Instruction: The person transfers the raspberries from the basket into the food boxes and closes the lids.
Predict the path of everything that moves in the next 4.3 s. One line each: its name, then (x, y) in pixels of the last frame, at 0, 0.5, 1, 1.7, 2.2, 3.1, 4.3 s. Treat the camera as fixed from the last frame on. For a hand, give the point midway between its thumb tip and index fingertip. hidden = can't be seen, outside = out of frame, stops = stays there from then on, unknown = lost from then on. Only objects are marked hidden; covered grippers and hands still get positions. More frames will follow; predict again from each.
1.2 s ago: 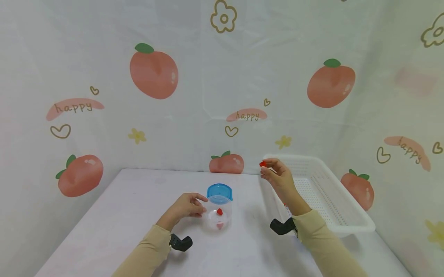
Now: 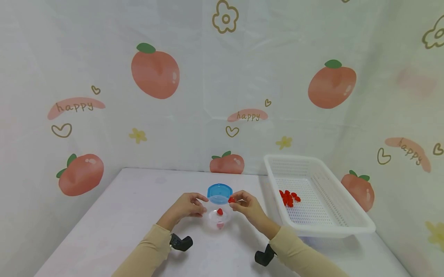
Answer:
red raspberry: (232, 200) (229, 205) (229, 206) (222, 210) stops
right hand: (228, 202) (226, 207) (224, 208) (224, 210) (224, 209) (230, 194) (288, 163)

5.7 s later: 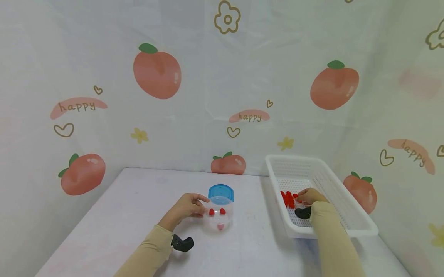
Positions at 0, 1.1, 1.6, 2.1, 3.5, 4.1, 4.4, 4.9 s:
red raspberry: (296, 195) (297, 196) (292, 188) (288, 173) (254, 176) (237, 196) (234, 199) (232, 203)
right hand: (298, 200) (297, 203) (292, 191) (286, 174) (251, 179) (234, 198) (231, 202) (229, 205)

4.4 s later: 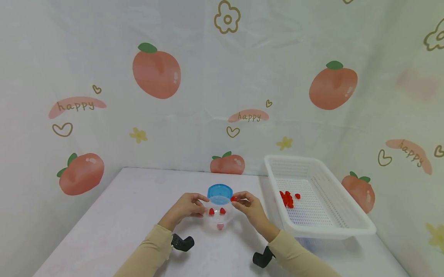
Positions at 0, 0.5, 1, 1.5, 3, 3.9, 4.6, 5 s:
red raspberry: (234, 199) (231, 203) (230, 204) (212, 218) stops
right hand: (230, 201) (228, 205) (228, 206) (228, 206) (247, 168) (297, 158) (300, 175) (297, 181)

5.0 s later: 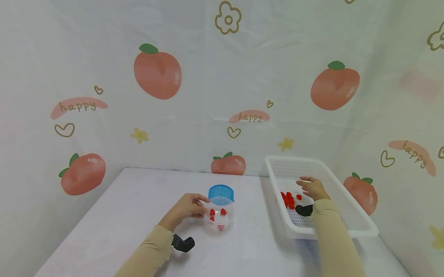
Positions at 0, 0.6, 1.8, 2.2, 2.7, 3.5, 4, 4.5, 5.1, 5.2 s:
red raspberry: (299, 197) (299, 197) (298, 199) (298, 199) (295, 188) (294, 171) (288, 164) (275, 163) (253, 174) (249, 179)
right hand: (299, 182) (297, 189) (294, 206) (295, 204) (293, 190) (291, 173) (286, 165) (272, 164) (249, 177) (245, 181)

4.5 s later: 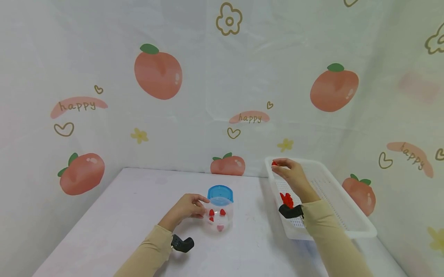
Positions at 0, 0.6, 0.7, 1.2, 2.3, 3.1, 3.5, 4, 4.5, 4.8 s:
red raspberry: (275, 164) (253, 175) (248, 179) (234, 200) (228, 209) (225, 218) stops
right hand: (272, 165) (249, 178) (244, 182) (229, 203) (224, 213) (224, 213) (224, 212) (226, 203) (236, 181) (252, 166)

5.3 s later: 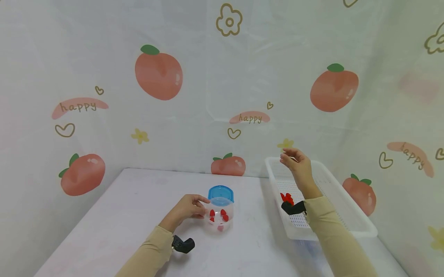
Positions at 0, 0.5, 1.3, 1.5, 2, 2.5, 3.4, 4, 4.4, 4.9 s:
red raspberry: hidden hidden (291, 203) (291, 203) (291, 203) (291, 203) (292, 204) (290, 194) (286, 181) (279, 163)
right hand: (281, 153) (293, 163) (293, 186) (292, 191) (291, 201) (293, 206) (294, 210) (291, 197) (284, 183) (277, 166)

